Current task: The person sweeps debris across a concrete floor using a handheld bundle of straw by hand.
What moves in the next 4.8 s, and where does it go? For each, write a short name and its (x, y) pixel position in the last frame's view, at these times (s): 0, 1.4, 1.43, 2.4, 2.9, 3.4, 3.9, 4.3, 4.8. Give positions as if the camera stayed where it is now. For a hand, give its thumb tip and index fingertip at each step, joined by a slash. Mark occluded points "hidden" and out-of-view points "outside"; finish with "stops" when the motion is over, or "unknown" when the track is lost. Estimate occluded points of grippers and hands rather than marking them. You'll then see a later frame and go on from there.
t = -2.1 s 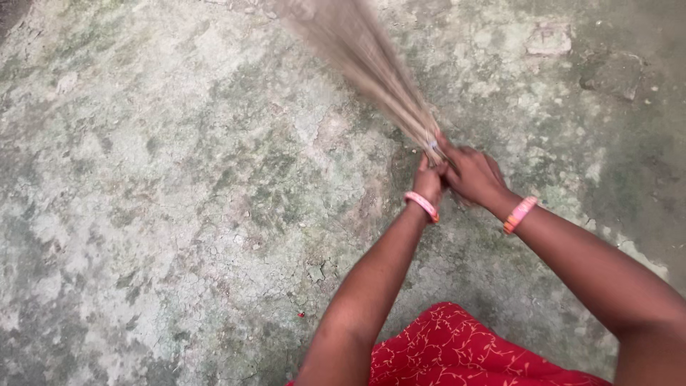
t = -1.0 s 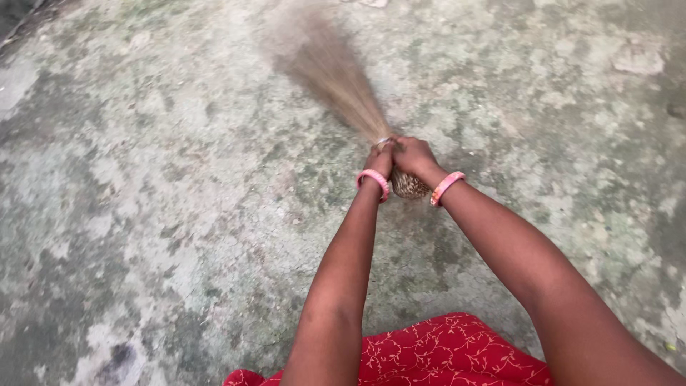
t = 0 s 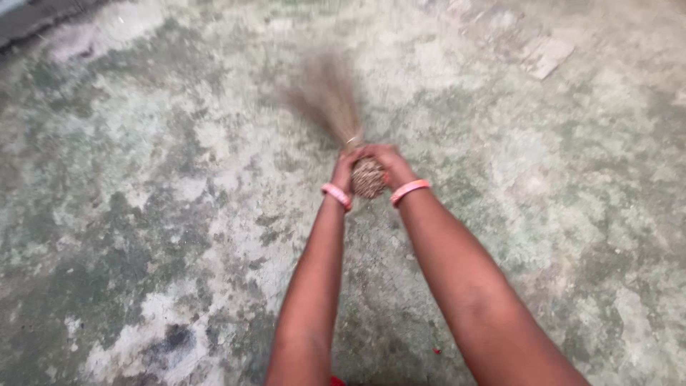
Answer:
straw broom: (341, 116) (313, 123) (300, 124) (507, 129) (305, 118) (190, 215) (144, 197) (226, 180) (268, 159)
left hand: (360, 149)/(365, 145) (314, 178)/(311, 164) (306, 176)/(302, 163) (484, 168)/(479, 150) (299, 162)/(305, 153) (251, 231)/(259, 235) (214, 225)/(214, 222) (264, 211)/(269, 213) (289, 199)/(278, 190)
right hand: (363, 150)/(360, 148) (303, 174)/(312, 153) (297, 174)/(304, 154) (487, 166)/(483, 160) (304, 171)/(317, 141) (244, 247)/(243, 233) (222, 237)/(213, 223) (256, 230)/(255, 217) (289, 221)/(291, 198)

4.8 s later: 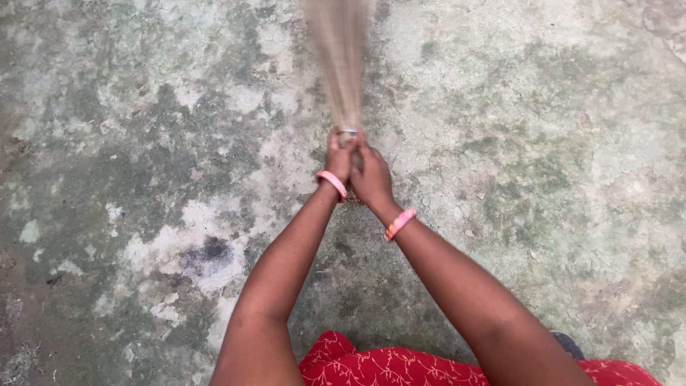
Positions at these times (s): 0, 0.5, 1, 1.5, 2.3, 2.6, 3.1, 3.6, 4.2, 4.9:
straw broom: (344, 86) (420, 108) (307, 108) (406, 107) (428, 77) (493, 81) (278, 142) (475, 104) (449, 92) (493, 56)
left hand: (355, 138)/(343, 125) (419, 170)/(409, 157) (368, 157)/(350, 153) (402, 163)/(390, 154) (417, 138)/(411, 128) (447, 146)/(443, 132) (330, 171)/(341, 167) (441, 174)/(433, 160) (451, 154)/(444, 161) (502, 120)/(497, 117)
right hand: (353, 163)/(359, 138) (411, 187)/(418, 173) (379, 177)/(370, 151) (394, 182)/(397, 165) (425, 146)/(435, 127) (452, 147)/(478, 125) (337, 191)/(327, 172) (434, 178)/(461, 155) (460, 157)/(468, 136) (517, 130)/(518, 96)

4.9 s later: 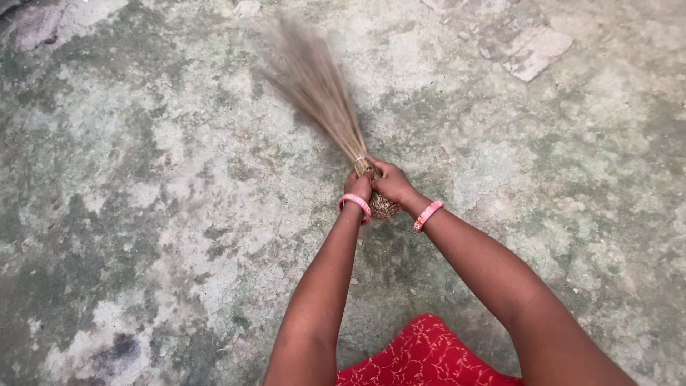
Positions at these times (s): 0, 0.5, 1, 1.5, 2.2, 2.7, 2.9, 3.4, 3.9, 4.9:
straw broom: (338, 121) (440, 110) (490, 130) (477, 112) (513, 118) (523, 148) (572, 75) outside outside outside
left hand: (369, 170)/(369, 166) (419, 190)/(413, 170) (491, 199)/(490, 189) (487, 189)/(474, 166) (493, 199)/(488, 168) (489, 228)/(485, 208) (515, 192)/(507, 172) (681, 168)/(656, 186) outside outside
right hand: (370, 183)/(365, 152) (411, 197)/(436, 164) (493, 208)/(494, 189) (488, 210)/(497, 177) (488, 204)/(516, 169) (498, 219)/(520, 200) (551, 170)/(579, 135) outside outside outside

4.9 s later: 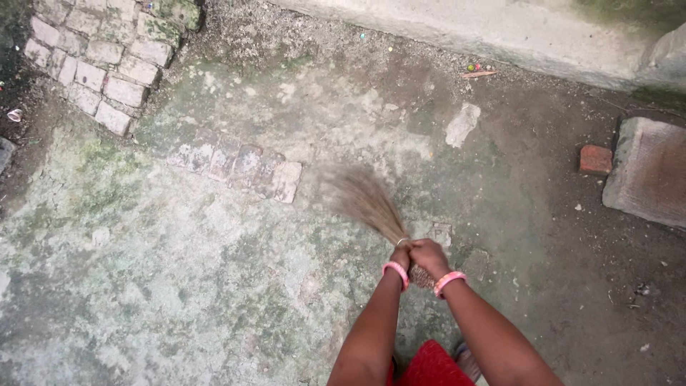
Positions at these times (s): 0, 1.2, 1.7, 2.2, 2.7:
straw broom: (382, 218) (467, 144) (468, 137) outside (533, 22)
left hand: (411, 242)/(424, 239) (500, 194)/(481, 186) (483, 165)/(479, 160) (512, 48)/(496, 48) (533, 60)/(531, 74)
right hand: (409, 249)/(406, 246) (529, 195)/(517, 179) (503, 165)/(491, 159) (523, 64)/(524, 36) (538, 57)/(527, 58)

